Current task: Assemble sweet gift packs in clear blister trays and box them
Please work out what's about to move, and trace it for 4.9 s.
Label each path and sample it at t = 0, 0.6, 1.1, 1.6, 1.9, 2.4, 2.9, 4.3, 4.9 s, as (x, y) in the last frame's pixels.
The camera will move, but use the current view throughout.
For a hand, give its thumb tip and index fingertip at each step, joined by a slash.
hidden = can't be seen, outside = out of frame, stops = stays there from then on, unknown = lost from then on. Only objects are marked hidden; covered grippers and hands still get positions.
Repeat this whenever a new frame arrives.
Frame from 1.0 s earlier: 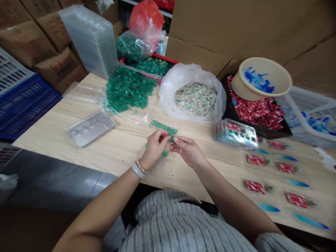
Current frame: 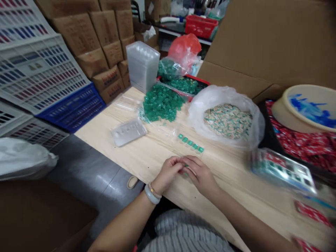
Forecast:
clear blister tray with green sweets: (129, 131) (129, 131) (129, 131) (129, 131) (129, 131) (129, 131) (129, 134) (143, 154) (146, 155)
green wrapped sweet: (185, 166) (144, 133) (139, 129) (140, 129) (137, 123) (133, 127) (137, 127) (152, 143) (154, 146)
left hand: (183, 163)/(182, 165) (132, 141)/(134, 129) (131, 140)/(134, 130) (131, 140)/(134, 130) (130, 139)/(134, 130) (130, 139)/(133, 131) (131, 141)/(135, 132) (148, 143)/(151, 139) (150, 107)/(150, 111)
right hand: (185, 168)/(180, 159) (143, 134)/(138, 133) (141, 131)/(135, 129) (142, 130)/(136, 129) (139, 126)/(134, 125) (136, 129)/(133, 128) (136, 139)/(137, 141) (163, 152)/(160, 151) (164, 116)/(164, 116)

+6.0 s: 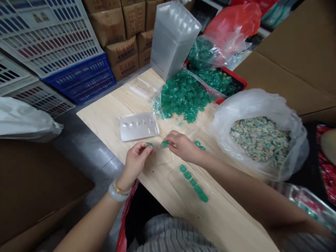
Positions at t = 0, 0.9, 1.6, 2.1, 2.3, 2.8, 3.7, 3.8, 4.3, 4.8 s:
green wrapped sweet: (165, 144) (160, 151) stops
green wrapped sweet: (150, 145) (151, 142) (163, 131) (172, 135) (173, 139) (159, 133) (154, 151) stops
green wrapped sweet: hidden hidden hidden hidden hidden hidden hidden hidden (178, 110) (158, 142)
green wrapped sweet: hidden hidden hidden hidden hidden hidden hidden hidden (164, 106) (133, 145)
left hand: (153, 147)/(151, 148) (152, 146)/(152, 143) (161, 136)/(161, 137) (172, 134)/(171, 138) (173, 133)/(173, 135) (159, 133)/(160, 136) (159, 129)/(161, 127) (167, 121)/(168, 122) (166, 110)/(166, 106) (135, 148)/(132, 144)
right hand: (169, 145)/(163, 145) (162, 154)/(161, 151) (161, 137)/(164, 137) (177, 137)/(173, 140) (203, 106)/(198, 109) (195, 99)/(194, 103) (173, 123)/(170, 121) (178, 115)/(173, 114) (177, 113)/(177, 110) (158, 140)/(156, 138)

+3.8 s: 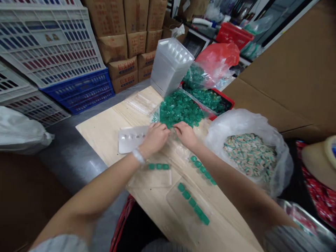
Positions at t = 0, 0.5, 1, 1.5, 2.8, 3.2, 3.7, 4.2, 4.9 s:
green wrapped sweet: hidden (175, 126) (158, 159) (143, 167) (147, 176) (149, 176) (151, 176) (156, 174) (151, 174)
green wrapped sweet: hidden (163, 124) (133, 162) (134, 168) (139, 171) (141, 174) (145, 172) stops
left hand: (166, 137)/(166, 138) (165, 127)/(166, 123) (135, 165)/(131, 161) (134, 172)/(135, 163) (138, 173)/(142, 167) (139, 174)/(147, 172) (143, 176)/(149, 171) stops
right hand: (176, 131)/(171, 130) (175, 129)/(175, 126) (158, 157)/(155, 154) (145, 169)/(141, 168) (147, 178)/(144, 176) (148, 178)/(145, 176) (146, 179)/(150, 174) (156, 176)/(154, 174) (154, 175)/(152, 173)

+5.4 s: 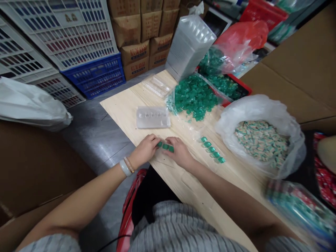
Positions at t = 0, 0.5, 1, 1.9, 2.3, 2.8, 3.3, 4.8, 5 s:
clear blister tray with green sweets: (198, 182) (198, 182) (198, 182) (198, 182) (198, 182) (203, 198) outside outside outside
clear blister tray with green sweets: (166, 152) (170, 155) (168, 154) (175, 151) (163, 162) (176, 166) (267, 205) outside outside
green wrapped sweet: hidden hidden hidden (191, 149) (181, 163) (192, 173) hidden hidden hidden
green wrapped sweet: hidden hidden hidden (184, 147) (174, 160) (187, 169) hidden hidden hidden
green wrapped sweet: hidden hidden hidden (178, 144) (169, 156) (181, 166) hidden hidden hidden
green wrapped sweet: (165, 146) (166, 147) (165, 147) (172, 141) (163, 153) hidden hidden hidden hidden
green wrapped sweet: (160, 144) (161, 145) (160, 144) (167, 138) (158, 149) hidden hidden hidden hidden
left hand: (157, 146)/(163, 141) (153, 148)/(162, 143) (153, 149)/(161, 142) (170, 158)/(176, 146) (163, 174)/(171, 169) (169, 175)/(182, 174) (291, 242)/(293, 223) outside outside/(324, 245)
right hand: (164, 149)/(164, 142) (163, 154)/(160, 149) (166, 161)/(165, 160) (255, 77)/(254, 81) (223, 162)/(219, 149) (198, 222)/(201, 198) outside outside outside

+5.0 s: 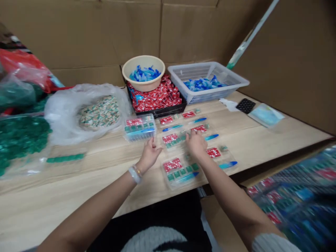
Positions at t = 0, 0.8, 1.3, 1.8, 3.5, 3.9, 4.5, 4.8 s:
clear blister tray with green sweets: (66, 160) (104, 176) (164, 145) (170, 122) hidden (102, 154) hidden hidden
short stack of clear trays: outside outside hidden hidden outside (10, 214) (8, 217) (9, 218)
left hand: (158, 147)/(155, 139) (100, 198)/(93, 178) (142, 162)/(135, 141) (174, 138)/(169, 124) outside outside outside/(0, 209) outside/(0, 209)
right hand: (187, 134)/(190, 133) (97, 174)/(98, 175) (168, 145)/(171, 148) (174, 126)/(171, 121) unknown

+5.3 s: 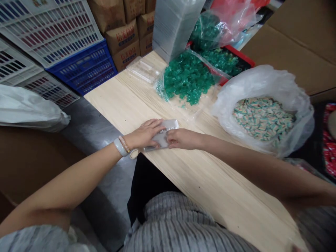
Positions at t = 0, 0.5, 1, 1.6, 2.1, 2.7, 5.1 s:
short stack of clear trays: (161, 135) (160, 135) (163, 134) (164, 132) (164, 132) (167, 138) (149, 112)
empty clear blister tray: (161, 134) (161, 134) (167, 133) (226, 150) (226, 150) (226, 150) (242, 157)
empty clear blister tray: hidden hidden hidden (164, 130) (164, 131) (196, 169) (218, 181)
empty clear blister tray: hidden hidden hidden hidden hidden (167, 136) (182, 148)
left hand: (159, 147)/(166, 128) (159, 147)/(166, 129) (157, 151)/(162, 116) (165, 143)/(175, 126) (166, 140)/(175, 126) (161, 151)/(172, 129) (170, 155)/(178, 153)
right hand: (170, 146)/(172, 146) (166, 145)/(168, 145) (189, 153)/(186, 153) (173, 144)/(171, 144) (170, 142)/(170, 144) (207, 185)/(205, 186) (228, 173)/(232, 154)

